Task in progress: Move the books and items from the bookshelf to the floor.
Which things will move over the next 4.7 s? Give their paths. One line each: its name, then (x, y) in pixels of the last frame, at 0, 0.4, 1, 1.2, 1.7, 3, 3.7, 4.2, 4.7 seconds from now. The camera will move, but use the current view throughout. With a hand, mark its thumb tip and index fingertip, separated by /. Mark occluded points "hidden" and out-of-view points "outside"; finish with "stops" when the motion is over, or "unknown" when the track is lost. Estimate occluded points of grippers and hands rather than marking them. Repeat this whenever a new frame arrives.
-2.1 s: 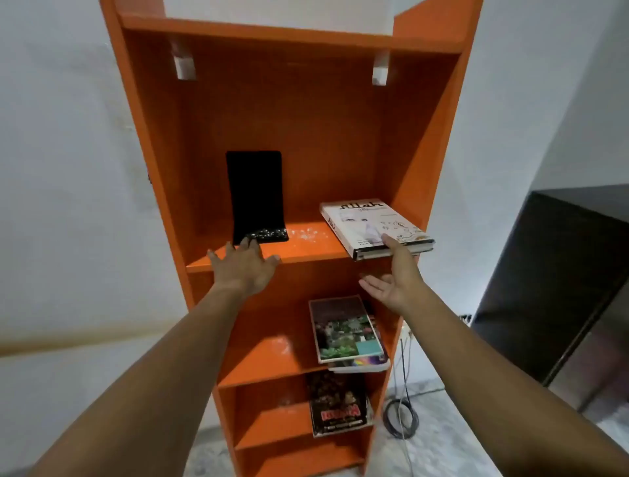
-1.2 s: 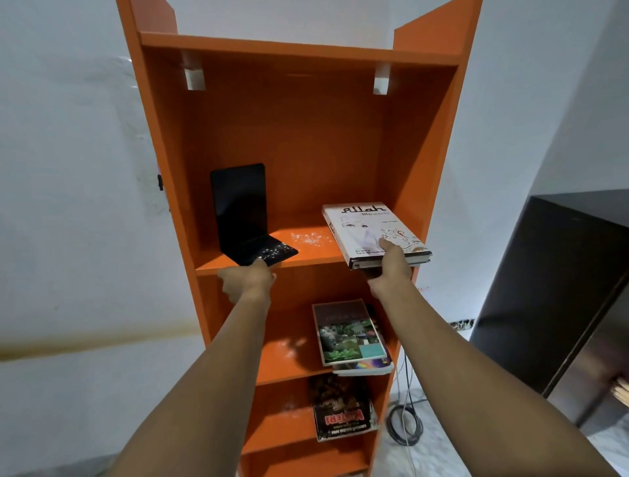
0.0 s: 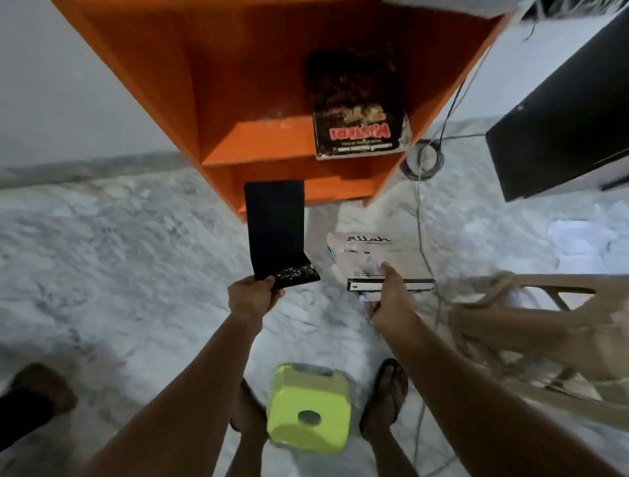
black metal bookend: (278, 236) (285, 245) (293, 253) (291, 246) stops
book stack with white Allah cover: (378, 263) (340, 242) (337, 244) (339, 245) (339, 245) (339, 245) (339, 245) (339, 245) hidden
dark Misteri magazine: (358, 104) (358, 104) (358, 104) (358, 104) (358, 104) (314, 84) (287, 220) (281, 234) (314, 227)
book stack with garden photo cover: hidden hidden hidden hidden hidden outside (385, 191) (340, 237) (362, 262)
left hand: (271, 281)/(272, 282) (283, 270)/(283, 266) (288, 268)/(283, 271) (307, 246)/(304, 249) (319, 148)/(328, 166) (287, 72)/(281, 75) (274, 250)/(277, 236) (281, 261)/(278, 249) (309, 253)/(306, 238)
right hand: (379, 262)/(374, 275) (334, 252)/(339, 259) (345, 253)/(353, 262) (346, 215)/(344, 219) (358, 141)/(360, 147) outside (392, 237)/(382, 226) (341, 252)/(340, 250) (334, 262)/(333, 260)

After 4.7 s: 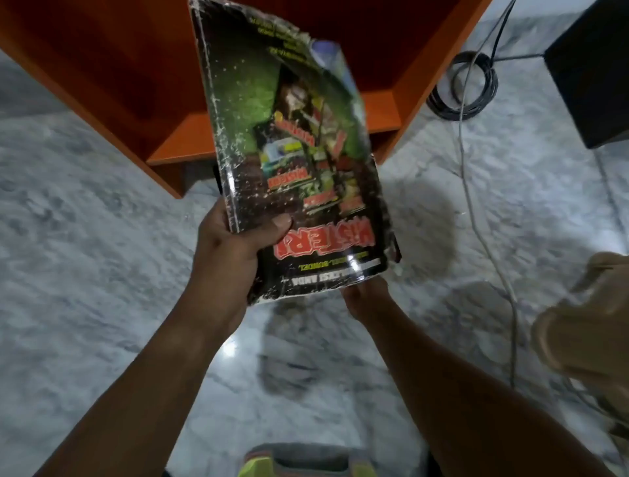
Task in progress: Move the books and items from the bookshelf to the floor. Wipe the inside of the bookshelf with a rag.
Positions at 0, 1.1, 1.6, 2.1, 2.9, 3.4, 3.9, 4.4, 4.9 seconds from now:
dark Misteri magazine: (295, 157) (352, 210) (352, 210) hidden hidden hidden hidden hidden hidden
left hand: (287, 222)/(278, 187) (320, 293)/(291, 269) unknown
right hand: (340, 251)/(336, 251) (399, 281)/(387, 300) unknown

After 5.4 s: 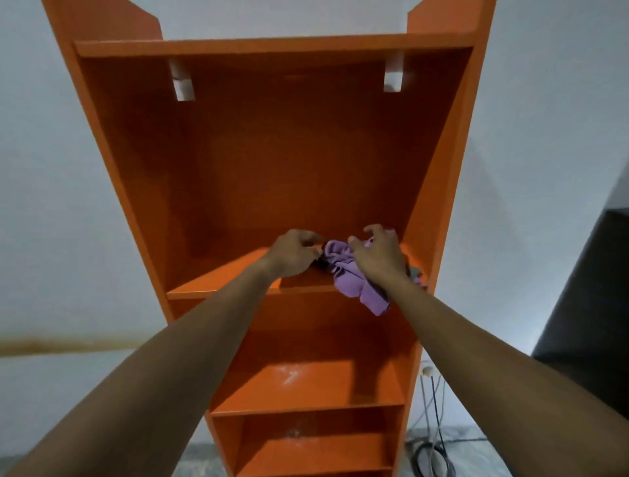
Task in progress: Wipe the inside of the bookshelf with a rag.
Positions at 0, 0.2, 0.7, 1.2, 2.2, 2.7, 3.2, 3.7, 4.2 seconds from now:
purple rag: (356, 275) (356, 269) (357, 254) (297, 271) (325, 250) (233, 252) (232, 294) (348, 264) (280, 290)
left hand: (319, 250)/(322, 243) (285, 247)/(278, 241) (252, 242)/(251, 257) (244, 236)/(247, 247) (157, 256)/(142, 247) (160, 256)/(156, 252) (156, 255)/(154, 251) (250, 279)/(245, 257) (234, 264)/(233, 253)
right hand: (353, 237)/(364, 232) (337, 239)/(366, 239) (332, 231)/(342, 250) (276, 253)/(261, 258) (307, 238)/(309, 252) (198, 240)/(192, 241) (204, 289)/(191, 294) (333, 251)/(328, 251) (258, 292)/(250, 285)

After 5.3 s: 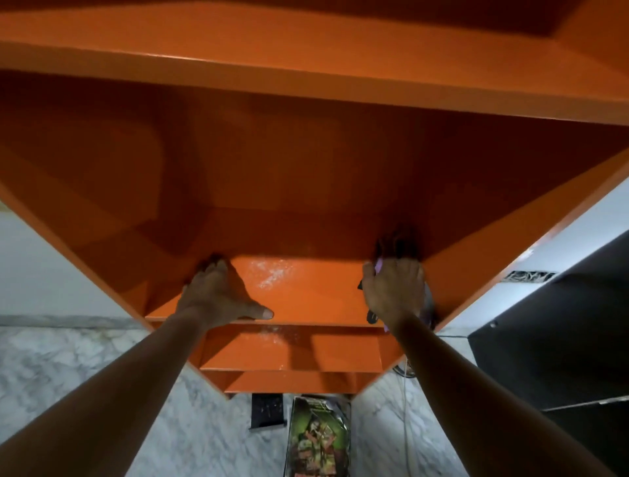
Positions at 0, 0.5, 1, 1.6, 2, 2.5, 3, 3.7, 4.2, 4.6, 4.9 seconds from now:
purple rag: (391, 273) (380, 255) (275, 258) (233, 312) (244, 249) (220, 281) (220, 332) (222, 318) (400, 335) (345, 362) (360, 350)
left hand: (247, 295)/(223, 267) (276, 315)/(229, 267) (268, 316)/(231, 268) (164, 334)/(182, 304) (135, 294)/(138, 293) (136, 299)/(142, 303) (124, 312)/(132, 290) (191, 345)/(155, 316) (265, 347)/(232, 316) (283, 387)/(269, 347) (270, 355)/(255, 330)
right hand: (372, 263)/(387, 254) (353, 239)/(357, 226) (250, 253)/(242, 244) (234, 308)/(200, 299) (208, 215)/(210, 207) (173, 257)/(180, 251) (215, 333)/(187, 321) (214, 318)/(209, 299) (415, 329)/(421, 314) (366, 353)/(365, 339) (348, 333)/(360, 326)

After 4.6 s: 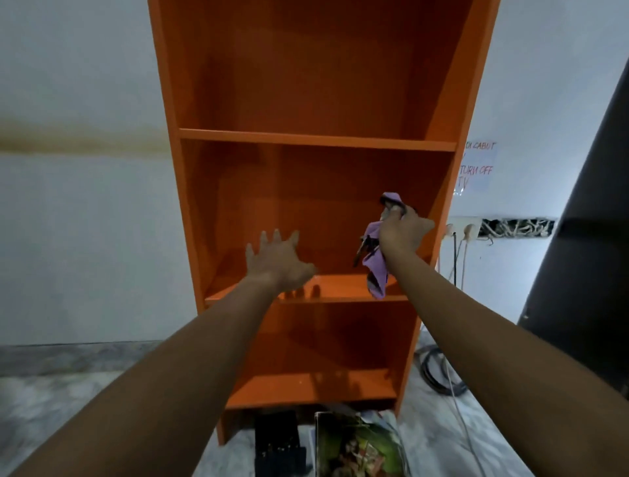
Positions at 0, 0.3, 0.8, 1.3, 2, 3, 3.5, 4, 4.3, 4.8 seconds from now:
purple rag: (378, 246) (391, 280) (366, 266) (304, 284) (351, 277) (360, 272) (347, 287) (302, 306) (277, 318) (301, 278)
left hand: (314, 263)/(295, 225) (292, 272)/(272, 256) (277, 269)/(261, 258) (271, 261)/(264, 247) (297, 291)/(292, 272) (320, 259)/(319, 278) (285, 259)/(291, 280) (253, 282)/(244, 263) (217, 282)/(187, 274) (205, 286)/(199, 282)
right hand: (399, 208)/(395, 211) (374, 255)/(385, 256) (337, 256)/(344, 260) (287, 276)/(272, 273) (350, 248)/(354, 229) (331, 267)/(326, 262) (333, 272)/(331, 271) (283, 288)/(270, 284) (268, 296)/(248, 289) (284, 254)/(286, 259)

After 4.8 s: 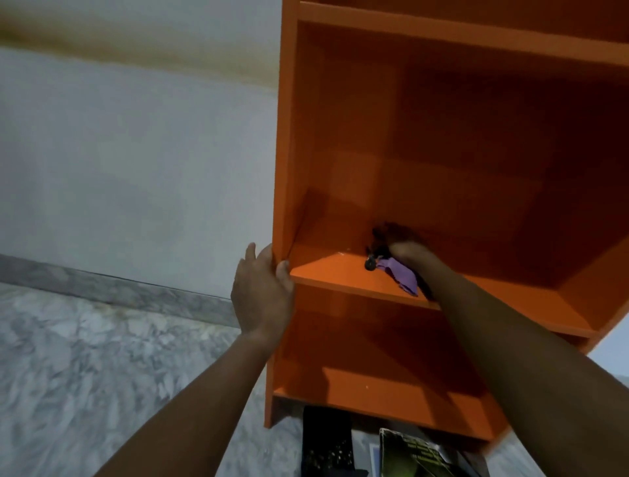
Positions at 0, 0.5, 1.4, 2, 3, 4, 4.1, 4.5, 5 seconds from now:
purple rag: (395, 266) (337, 306) (327, 262) (423, 417) (389, 367) (319, 341) (310, 355) (293, 441) outside
left hand: (284, 256)/(275, 248) (284, 255)/(285, 251) (283, 259)/(279, 247) (365, 374)/(352, 321) (347, 369)/(339, 371) (273, 370)/(278, 366) (273, 371)/(277, 369) (273, 371)/(276, 375) outside
right hand: (380, 230)/(378, 236) (307, 270)/(297, 268) (302, 233)/(298, 244) (410, 362)/(397, 351) (371, 347)/(373, 341) (307, 314)/(304, 308) (292, 325)/(293, 314) (289, 393)/(284, 390) (437, 474)/(426, 453)

